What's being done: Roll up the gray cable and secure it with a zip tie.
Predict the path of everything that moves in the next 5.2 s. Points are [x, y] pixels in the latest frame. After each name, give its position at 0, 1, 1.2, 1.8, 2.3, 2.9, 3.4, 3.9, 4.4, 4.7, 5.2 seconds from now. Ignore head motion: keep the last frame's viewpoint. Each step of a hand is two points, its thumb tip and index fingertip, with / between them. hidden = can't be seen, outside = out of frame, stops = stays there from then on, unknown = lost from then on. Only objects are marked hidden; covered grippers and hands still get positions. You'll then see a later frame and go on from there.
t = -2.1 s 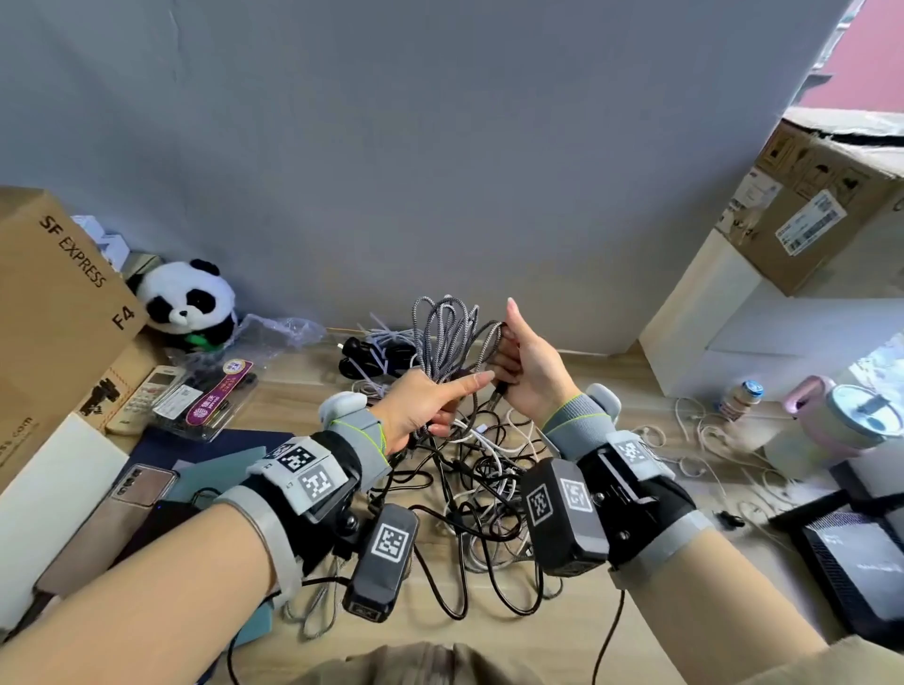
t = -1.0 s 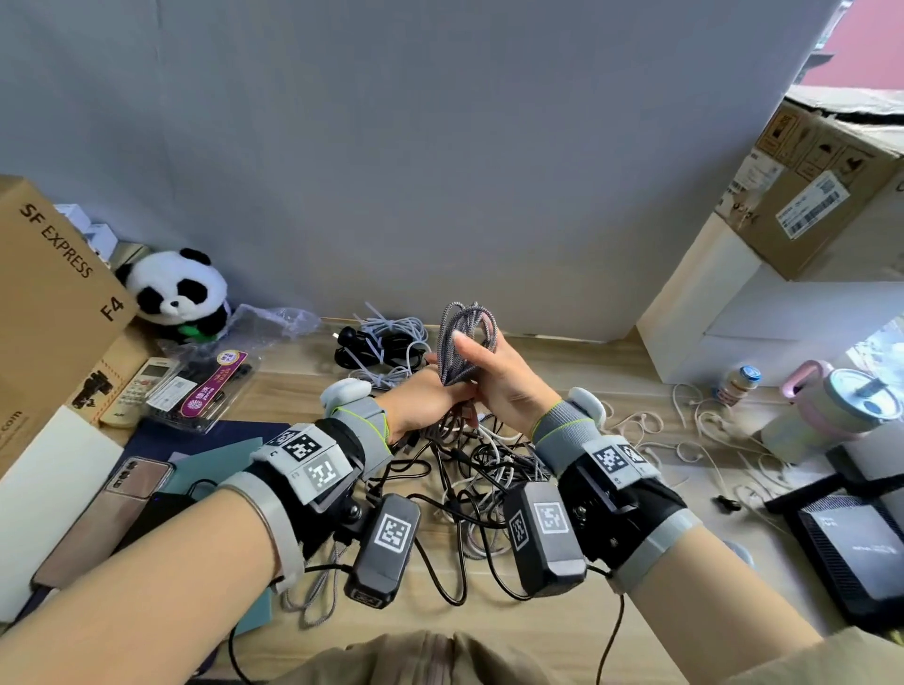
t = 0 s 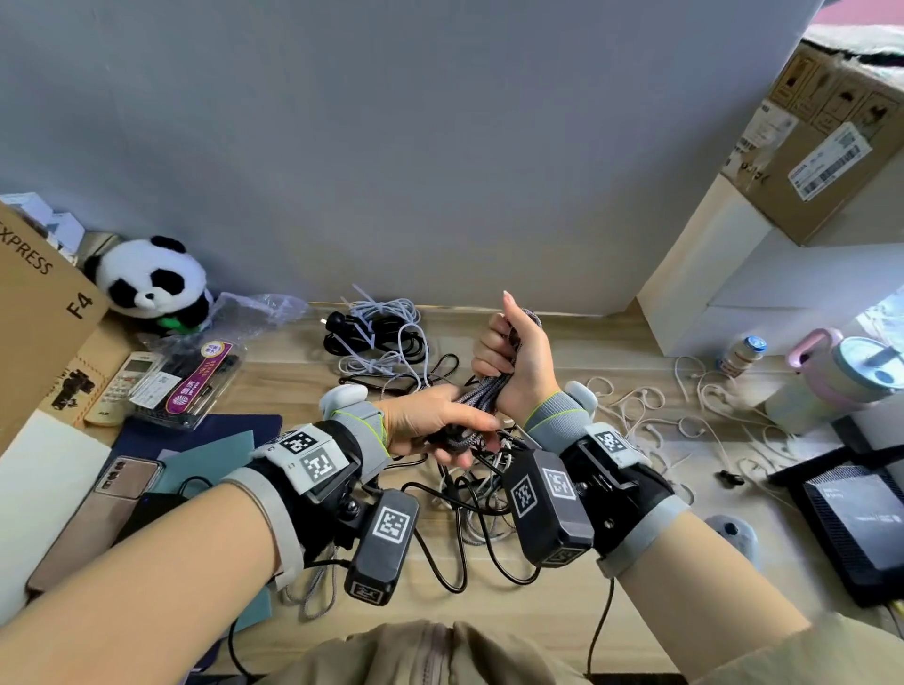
gray braided cable: [484, 393] [519, 406] [523, 405] [521, 398] [515, 387] [532, 378] [529, 373] [502, 351] [516, 360] [508, 362] [458, 350]
white zip tie: hidden hidden hidden [599, 424] [580, 400] [560, 395] [546, 392] [537, 394] [526, 397] [512, 401] [510, 377]
left hand: [497, 424]/[491, 432] [514, 439]/[510, 433] [521, 437]/[515, 430] [526, 431]/[515, 432] [517, 428]/[514, 422] [543, 424]/[534, 412] [536, 415]/[530, 399] [516, 393]/[513, 386] [521, 404]/[515, 391] [504, 415]/[502, 399] [470, 399]/[467, 394]
right hand: [505, 296]/[510, 336] [619, 457]/[620, 450] [596, 465]/[602, 457] [589, 430]/[582, 436] [610, 420]/[589, 419] [573, 405]/[565, 409] [561, 394]/[551, 398] [605, 417]/[599, 422] [527, 387]/[520, 416] [511, 388]/[517, 413] [501, 389]/[497, 398]

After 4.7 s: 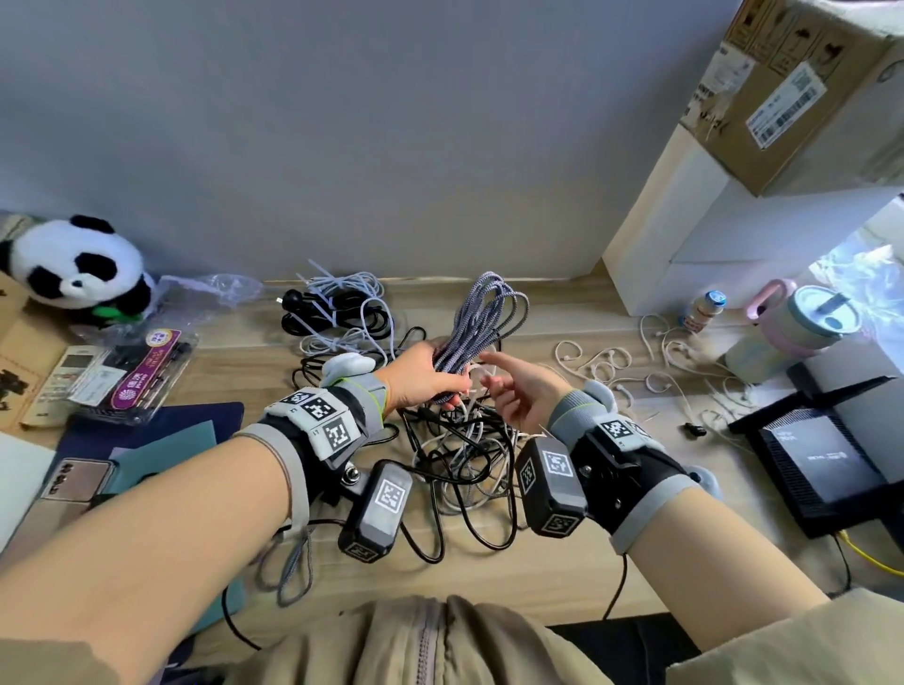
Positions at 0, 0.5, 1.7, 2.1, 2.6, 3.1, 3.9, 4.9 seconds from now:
gray braided cable: [470, 331] [417, 321] [396, 328] [399, 325] [414, 347] [405, 349] [399, 355] [429, 373]
white zip tie: [477, 370] [474, 345] [455, 319] [437, 307] [404, 299] [395, 327] [389, 333] [418, 351]
left hand: [469, 385]/[466, 369] [433, 371]/[429, 367] [371, 341]/[384, 363] [376, 323]/[395, 358] [400, 317]/[403, 366] [392, 317]/[396, 361] [386, 324]/[398, 361] [408, 342]/[403, 363]
right hand: [476, 357]/[482, 382] [465, 359]/[461, 368] [434, 349]/[428, 356] [419, 336]/[417, 347] [411, 301]/[422, 330] [409, 322]/[416, 344] [400, 331]/[407, 353] [389, 320]/[406, 334]

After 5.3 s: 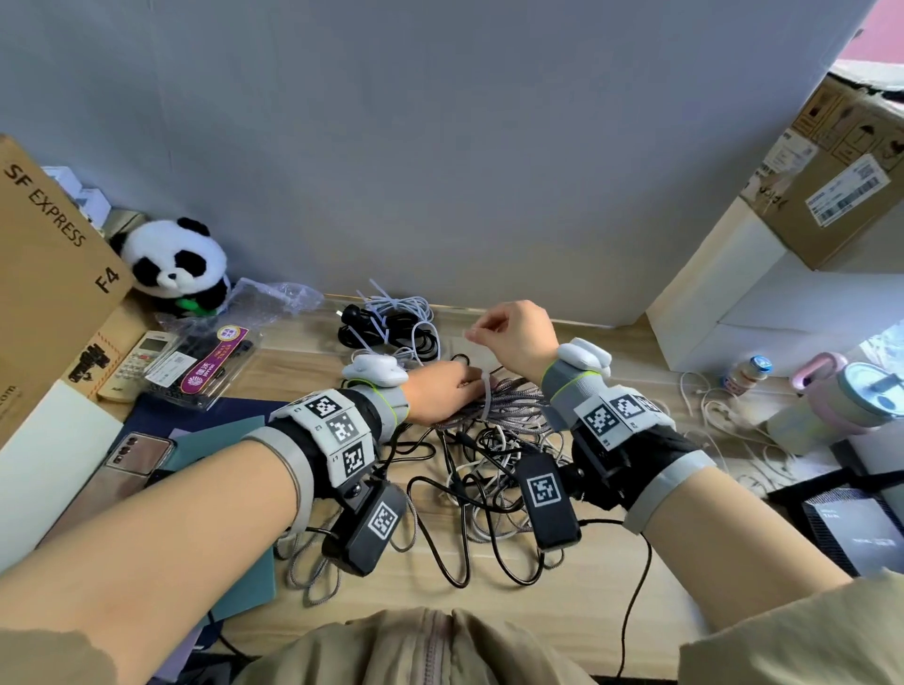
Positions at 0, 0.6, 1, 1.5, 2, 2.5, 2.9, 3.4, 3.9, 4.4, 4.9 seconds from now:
gray braided cable: [492, 400] [488, 405] [484, 409] [483, 412] [476, 404] [443, 359] [449, 350] [448, 346] [449, 351] [453, 358] [446, 395]
white zip tie: [486, 388] [488, 354] [493, 340] [489, 340] [489, 324] [463, 338] [453, 357] [445, 358] [440, 367] [452, 363] [454, 379]
left hand: [490, 380]/[470, 401] [469, 389]/[460, 404] [487, 388]/[457, 405] [482, 393]/[458, 402] [479, 384]/[454, 406] [468, 385]/[456, 385] [474, 375]/[462, 355] [467, 383]/[457, 365] [465, 389]/[442, 376] [461, 382]/[463, 368] [469, 407]/[457, 398]
right hand: [465, 334]/[473, 341] [466, 368]/[494, 373] [474, 350]/[495, 363] [470, 364]/[493, 373] [465, 340]/[483, 357] [473, 340]/[475, 353] [468, 349]/[474, 356] [459, 348]/[465, 355] [454, 362]/[458, 369] [471, 353]/[482, 364] [447, 386]/[452, 380]

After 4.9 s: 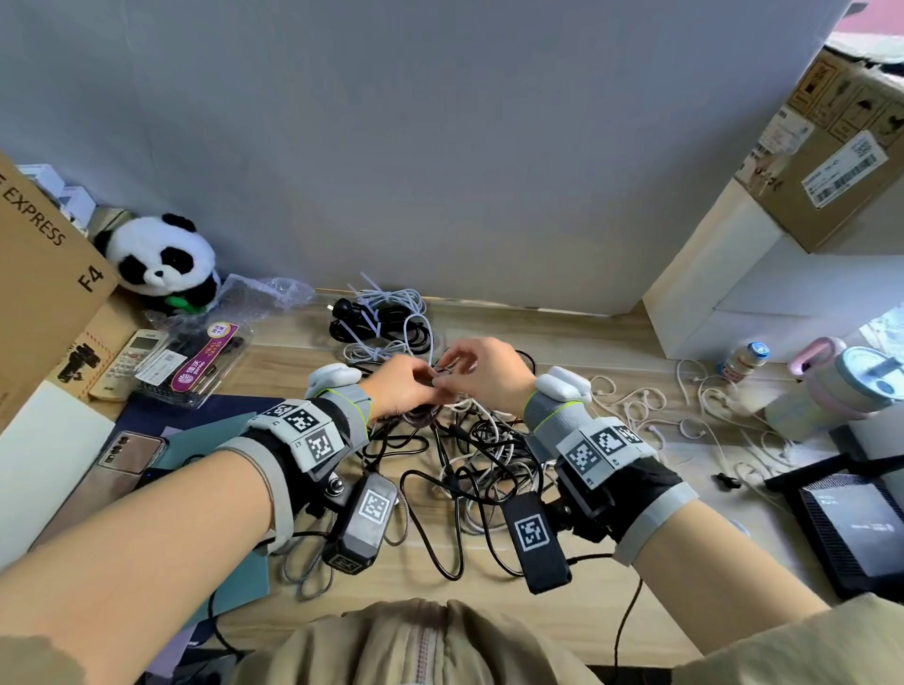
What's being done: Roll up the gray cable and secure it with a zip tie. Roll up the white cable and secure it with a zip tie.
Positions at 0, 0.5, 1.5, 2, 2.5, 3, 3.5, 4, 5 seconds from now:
gray braided cable: [435, 388] [458, 402] [460, 314] [464, 303] [466, 311] stops
white zip tie: [442, 371] [454, 396] [461, 313] stops
white cable: [483, 421] [483, 421] [483, 421] [483, 421] [483, 421] [431, 306] [446, 287] [506, 187] [516, 230]
left hand: [457, 400]/[444, 391] [450, 403]/[455, 394] [426, 313]/[419, 300] [435, 310]/[433, 298] [410, 328]/[426, 326] [388, 377]/[406, 380] [413, 370]/[412, 332] [412, 335]/[410, 341] [398, 379]/[400, 389]
right hand: [434, 379]/[439, 373] [456, 342]/[463, 348] [490, 311]/[494, 310] [493, 296]/[505, 297] [472, 347]/[465, 351] [458, 412]/[465, 420] [472, 285]/[453, 298] [528, 104]/[490, 112] [539, 146]/[505, 154]

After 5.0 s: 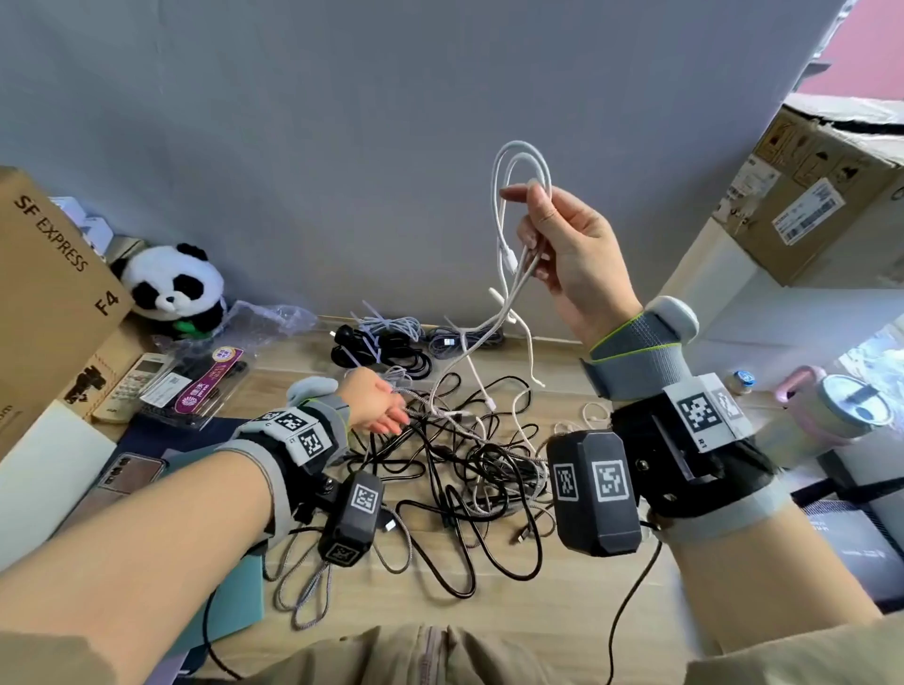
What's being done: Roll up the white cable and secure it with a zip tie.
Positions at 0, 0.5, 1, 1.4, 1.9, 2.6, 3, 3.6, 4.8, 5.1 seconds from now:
white cable: [511, 261] [525, 236] [509, 253] [511, 272] [471, 255] [484, 363] [469, 404] [445, 386] [448, 364] [432, 364]
left hand: [398, 401]/[400, 412] [440, 425]/[438, 380] [536, 393]/[525, 345] [462, 291]/[476, 323] [417, 134]/[439, 173] [429, 304]/[424, 316] [406, 350]/[419, 357] [360, 386]/[379, 382] [450, 339]/[447, 363] [432, 336]/[423, 357]
right hand: [531, 190]/[501, 195] [552, 147]/[521, 152] [536, 140]/[522, 167] [559, 223]/[554, 240] [538, 297]/[530, 305] [532, 321]/[527, 323] [482, 366]/[477, 375] [406, 417]/[411, 421] [461, 323]/[443, 356] [457, 391]/[460, 411]

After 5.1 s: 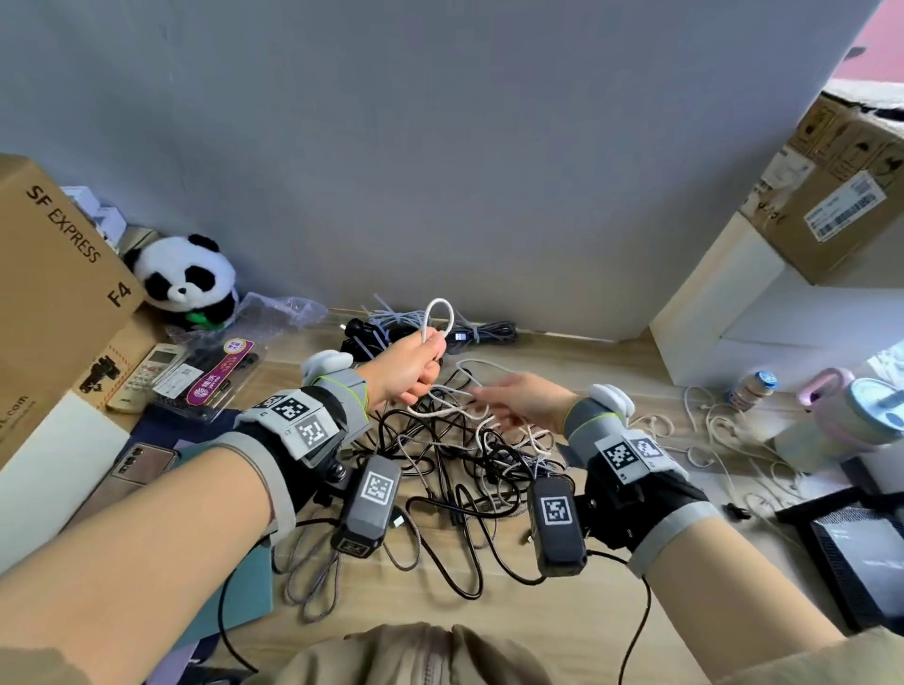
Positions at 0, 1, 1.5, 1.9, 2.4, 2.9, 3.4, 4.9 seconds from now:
white cable: [444, 360] [464, 333] [462, 348] [459, 348] [445, 339] [447, 340] [459, 343] [440, 316]
left hand: [444, 332]/[435, 354] [478, 315]/[476, 347] [471, 335]/[460, 361] [468, 351]/[466, 373] [447, 325]/[448, 348] [450, 329]/[454, 350] [467, 348]/[481, 358] [459, 313]/[464, 343]
right hand: [469, 388]/[472, 409] [487, 342]/[463, 390] [481, 349]/[491, 355] [469, 376]/[470, 361] [482, 362]/[475, 352] [479, 336]/[462, 353] [464, 329]/[468, 341] [489, 318]/[463, 348]

